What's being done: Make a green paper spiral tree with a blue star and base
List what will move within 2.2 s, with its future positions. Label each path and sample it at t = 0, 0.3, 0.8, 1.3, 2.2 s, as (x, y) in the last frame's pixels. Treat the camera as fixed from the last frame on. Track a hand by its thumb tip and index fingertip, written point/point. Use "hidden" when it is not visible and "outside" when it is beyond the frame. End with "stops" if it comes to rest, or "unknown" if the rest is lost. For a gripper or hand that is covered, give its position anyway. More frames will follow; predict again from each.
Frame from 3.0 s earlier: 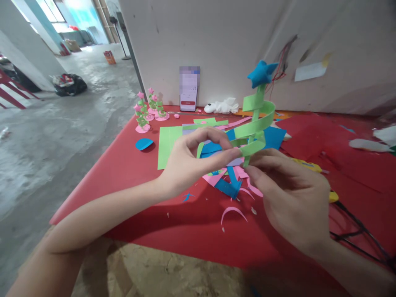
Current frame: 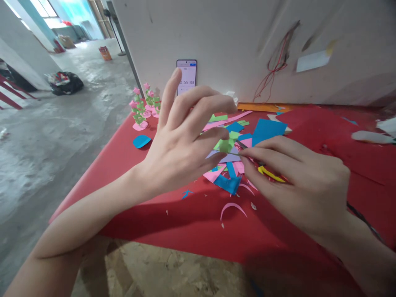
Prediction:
green paper spiral tree with blue star: (226, 142) (235, 144) (234, 149) (249, 156) hidden
left hand: (225, 141)/(223, 139) (233, 157)/(224, 146) (229, 158)/(222, 154) (236, 163)/(244, 151) (238, 164)/(263, 173)
right hand: (247, 154)/(243, 155) (248, 154)/(250, 156) (243, 164)/(246, 163) unknown

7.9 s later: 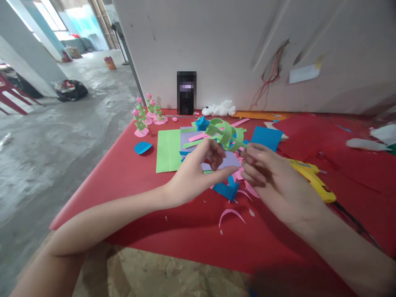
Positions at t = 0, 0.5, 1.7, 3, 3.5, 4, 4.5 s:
green paper spiral tree with blue star: (222, 134) (225, 133) (228, 139) (250, 121) (249, 122) (243, 126) (234, 130)
left hand: (239, 165)/(221, 159) (228, 154)/(222, 156) (228, 160)/(223, 163) (205, 135)/(206, 149) (219, 163)/(235, 148) (216, 166)/(233, 146) (222, 156)/(233, 158)
right hand: (243, 148)/(249, 154) (227, 162)/(226, 165) (224, 169)/(223, 173) (235, 157)/(240, 165) (232, 159)/(230, 161) (230, 159)/(228, 159) (224, 164)/(221, 167)

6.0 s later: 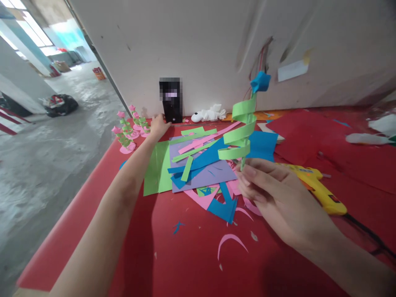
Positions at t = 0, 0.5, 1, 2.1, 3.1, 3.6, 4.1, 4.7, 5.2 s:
green paper spiral tree with blue star: (245, 124) (251, 118) (253, 116) (210, 162) (209, 168) (210, 171) (215, 179) (202, 190) (209, 185)
left hand: (170, 121)/(166, 117) (173, 119)/(166, 117) (173, 120)/(166, 117) (209, 190)/(203, 186) (216, 205)/(211, 203) (215, 208)/(212, 205) (214, 219)/(213, 193) (222, 218)/(223, 209) (217, 216)/(223, 216)
right hand: (236, 166)/(253, 186) (241, 160)/(244, 172) (241, 159)/(241, 168) (217, 201)/(216, 205) (215, 208)/(211, 211) (211, 213)/(205, 213) (215, 224)/(218, 222) (214, 215)/(221, 210) (216, 217)/(213, 223)

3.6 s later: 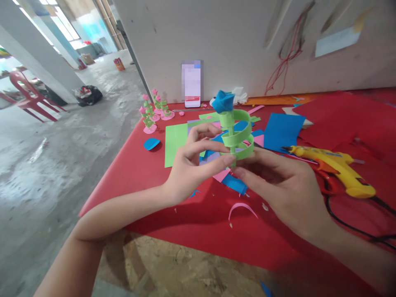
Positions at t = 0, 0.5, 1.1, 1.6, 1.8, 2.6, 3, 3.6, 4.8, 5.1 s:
green paper spiral tree with blue star: (233, 130) (238, 132) (224, 149) (231, 143) (231, 142) (235, 146) (237, 145) (248, 141) (230, 127) (231, 132)
left hand: (236, 157)/(233, 157) (235, 160)/(235, 146) (241, 168)/(241, 164) (236, 166)/(242, 167) (233, 164)/(240, 174) (231, 162)/(235, 171) (233, 165)/(239, 175) (236, 165)/(247, 177) (213, 141)/(220, 133) (228, 148)/(227, 133)
right hand: (230, 168)/(225, 169) (236, 163)/(237, 173) (234, 166)/(239, 166) (235, 171)/(232, 174) (232, 174)/(230, 182) (236, 179)/(240, 193) (235, 178)/(246, 196) (237, 175)/(241, 190) (230, 156)/(232, 155) (229, 156)/(227, 154)

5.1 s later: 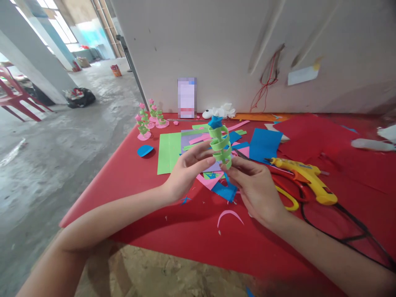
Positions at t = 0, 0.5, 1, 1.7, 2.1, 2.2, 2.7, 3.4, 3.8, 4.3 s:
green paper spiral tree with blue star: (220, 144) (218, 146) (217, 141) (210, 148) (217, 167) (218, 167) (222, 168) (220, 166) (219, 166) (216, 170)
left hand: (216, 158)/(216, 145) (223, 165)/(221, 149) (206, 147)/(207, 139) (212, 149)/(207, 154) (226, 166)/(217, 171) (227, 168)/(218, 173) (225, 171)/(221, 173) (222, 170)/(219, 170) (165, 156)/(169, 149) (147, 154)/(146, 143)
right hand: (217, 166)/(216, 163) (215, 170)/(215, 165) (216, 167)/(218, 168) (221, 160)/(219, 157) (224, 158)/(222, 159) (222, 160)/(221, 160) (222, 158)/(224, 160) (221, 158)/(223, 160) (222, 156)/(224, 158) (219, 161)/(222, 162)

